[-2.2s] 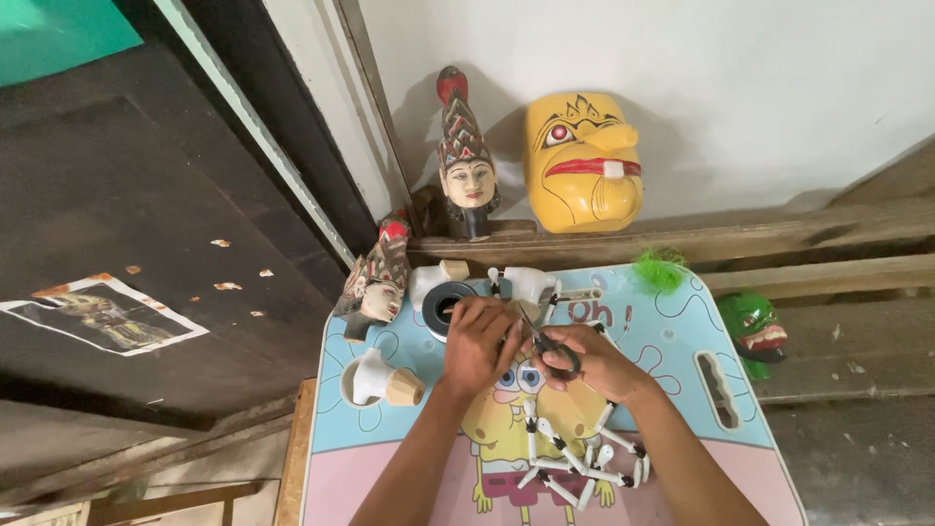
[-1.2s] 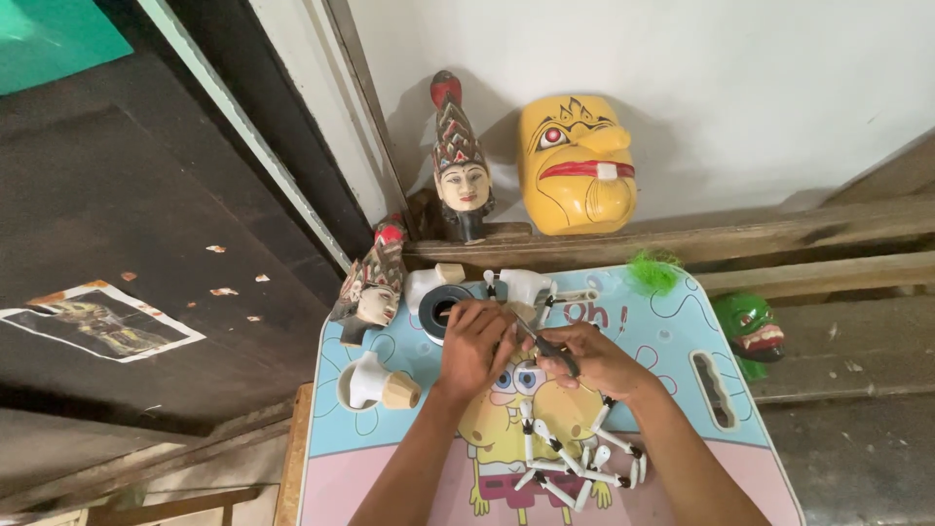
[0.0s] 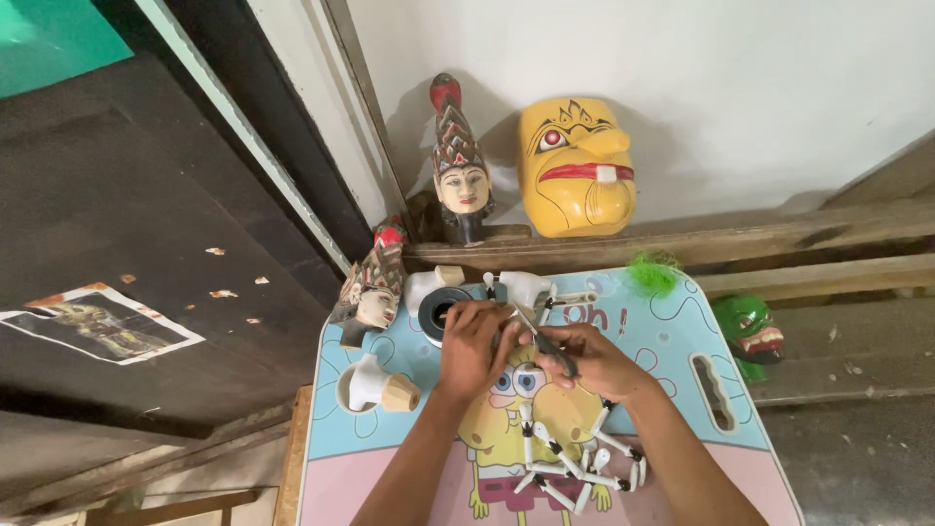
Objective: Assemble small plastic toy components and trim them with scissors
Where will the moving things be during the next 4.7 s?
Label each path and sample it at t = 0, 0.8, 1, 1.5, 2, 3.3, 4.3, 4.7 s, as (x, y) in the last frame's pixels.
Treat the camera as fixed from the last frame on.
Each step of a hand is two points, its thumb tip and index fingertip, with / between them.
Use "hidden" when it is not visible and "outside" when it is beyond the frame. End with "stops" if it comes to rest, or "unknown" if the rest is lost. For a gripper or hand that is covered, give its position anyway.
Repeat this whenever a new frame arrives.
black-handled scissors: (544, 345) (542, 341) (542, 342) (544, 340) (543, 341) (561, 329) (549, 306) (590, 306)
left hand: (516, 324)/(512, 316) (509, 316)/(508, 313) (513, 318)/(512, 318) (516, 320)/(515, 319) (516, 319)/(512, 321) (508, 312)/(505, 304) (549, 344)/(533, 332) (522, 324)/(522, 318)
right hand: (542, 364)/(519, 345) (544, 351)/(526, 351) (544, 355)/(522, 345) (543, 355)/(523, 344) (535, 363)/(518, 340) (558, 343)/(533, 298) (550, 330)/(562, 283) (586, 321)/(599, 290)

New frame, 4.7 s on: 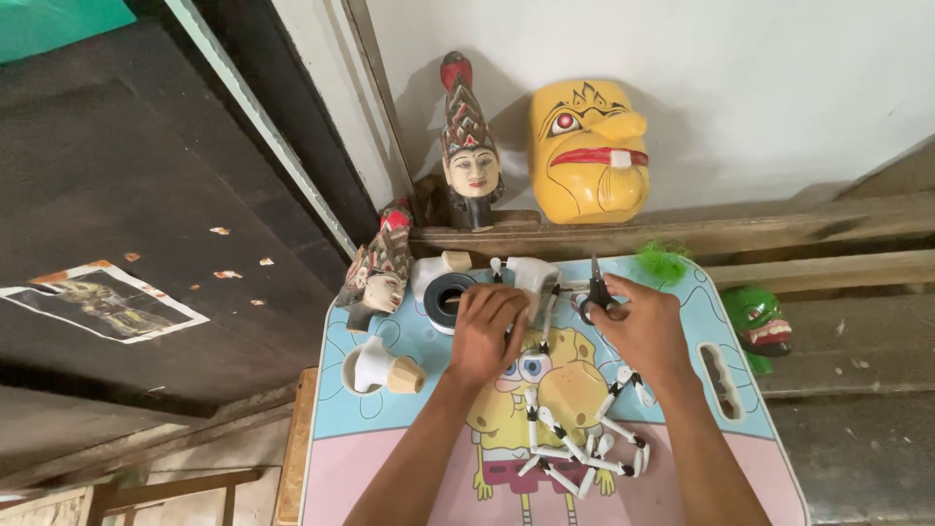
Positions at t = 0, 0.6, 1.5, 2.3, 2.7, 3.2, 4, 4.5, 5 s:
black-handled scissors: (598, 294) (628, 289) (609, 303) (609, 297) (610, 304) (615, 296) stops
white armless puppet torso: (438, 269) (438, 269) (438, 269) (438, 269) (441, 275) (441, 276) (536, 281) (571, 308) (557, 309)
black thread spool: (450, 301) (450, 301) (450, 301) (438, 304) (433, 316) (425, 322) (435, 325) stops
left hand: (528, 310)/(528, 305) (521, 309)/(526, 299) (521, 309)/(526, 299) (489, 299)/(464, 261) (475, 305)/(460, 265) (465, 313)/(461, 270) (529, 329)/(567, 299) (568, 344)/(594, 324) (564, 338)/(536, 285)
right hand: (593, 309)/(606, 278) (631, 302)/(631, 282) (625, 316)/(612, 308) (604, 304)/(599, 292) (622, 309)/(613, 303) (619, 358)/(610, 338) (608, 294)/(608, 287) (591, 297)/(591, 302) (579, 302)/(577, 305)

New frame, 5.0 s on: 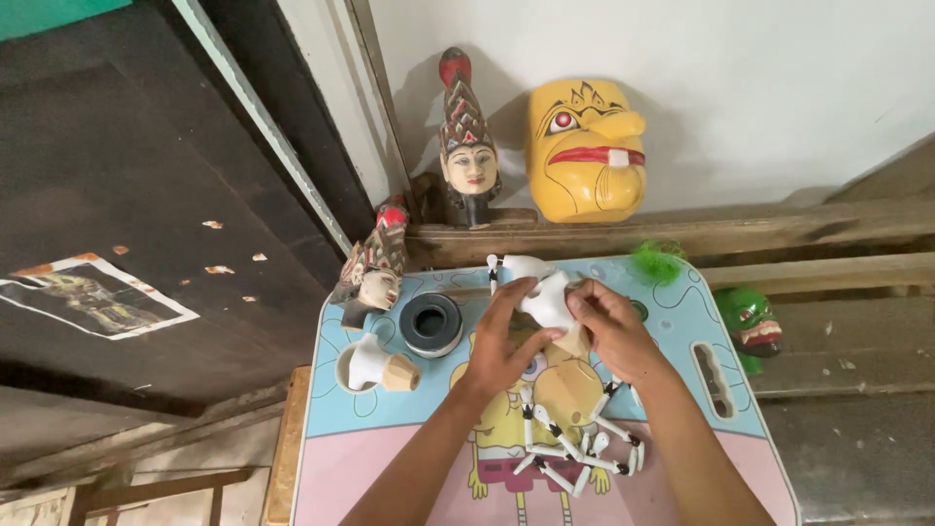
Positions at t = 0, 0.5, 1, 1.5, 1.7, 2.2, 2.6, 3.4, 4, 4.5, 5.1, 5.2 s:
white armless puppet torso: (554, 307) (534, 304) (529, 316) stops
left hand: (560, 336)/(533, 283) (546, 325)/(531, 283) (538, 338)/(525, 296) (553, 334)/(536, 299) (550, 321)/(544, 298) (553, 320)/(549, 308) (562, 327)/(560, 317) (551, 316)/(550, 311) stops
right hand: (574, 301)/(572, 304) (580, 292)/(576, 281) (573, 310)/(579, 304) (577, 305)/(568, 292) (576, 314)/(566, 297) (564, 326)/(569, 324) (560, 336)/(564, 331) (571, 317)/(565, 314) (571, 305)/(568, 305) (550, 316)/(548, 309) (560, 317)/(552, 315) (560, 318)/(554, 316)

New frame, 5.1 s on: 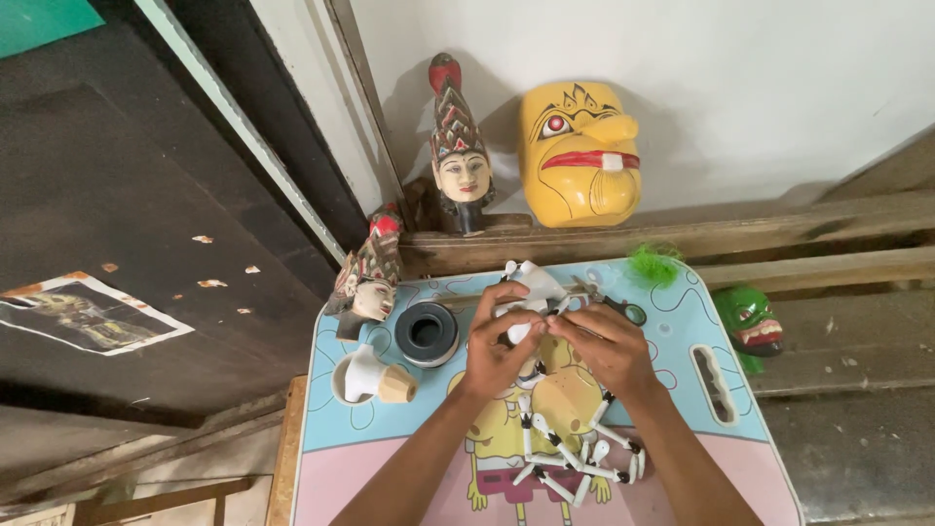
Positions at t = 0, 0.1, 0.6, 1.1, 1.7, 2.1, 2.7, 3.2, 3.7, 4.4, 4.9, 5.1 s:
left hand: (544, 323)/(541, 321) (544, 322)/(542, 322) (543, 323)/(542, 322) (549, 331)/(549, 319) (550, 330)/(548, 322) (548, 330)/(547, 325) (545, 330)/(546, 326) (547, 330)/(546, 327) (544, 327)/(544, 323) (544, 325)/(543, 324) (548, 329)/(521, 288) (557, 340)/(515, 294)
right hand: (555, 324)/(548, 322) (555, 325)/(550, 323) (563, 324)/(550, 318) (563, 318)/(550, 318) (558, 323)/(551, 322) (556, 324)/(551, 323) (558, 327)/(553, 327) (558, 324)/(553, 326) (558, 326)/(553, 329) (556, 336)/(554, 328) (569, 325)/(566, 323) (575, 314)/(574, 313)

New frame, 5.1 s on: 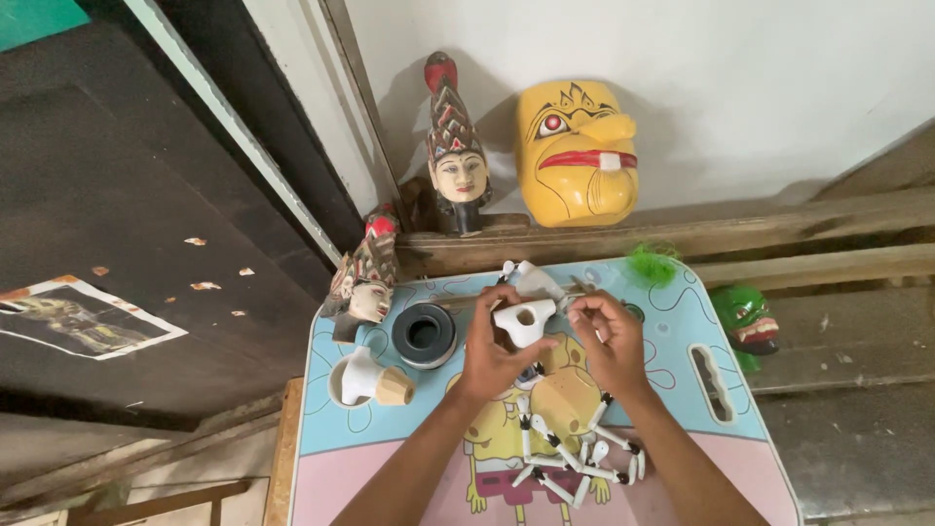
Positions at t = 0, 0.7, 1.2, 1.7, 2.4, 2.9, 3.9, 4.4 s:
left hand: (555, 341)/(512, 295) (526, 317)/(516, 305) (532, 318)/(520, 314) (536, 322)/(524, 318) stops

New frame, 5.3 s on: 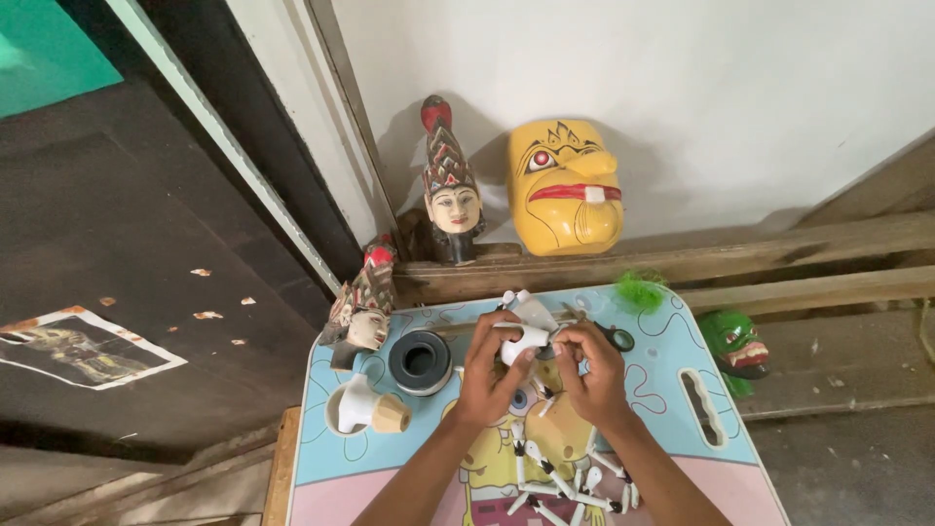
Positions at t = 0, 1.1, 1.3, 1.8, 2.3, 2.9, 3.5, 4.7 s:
left hand: (528, 348)/(520, 344) (540, 360)/(541, 346) (539, 356)/(540, 345) (540, 353)/(540, 346) (540, 354)/(539, 348) (538, 351)/(538, 347) (534, 351)/(536, 347) (529, 347)/(517, 332)

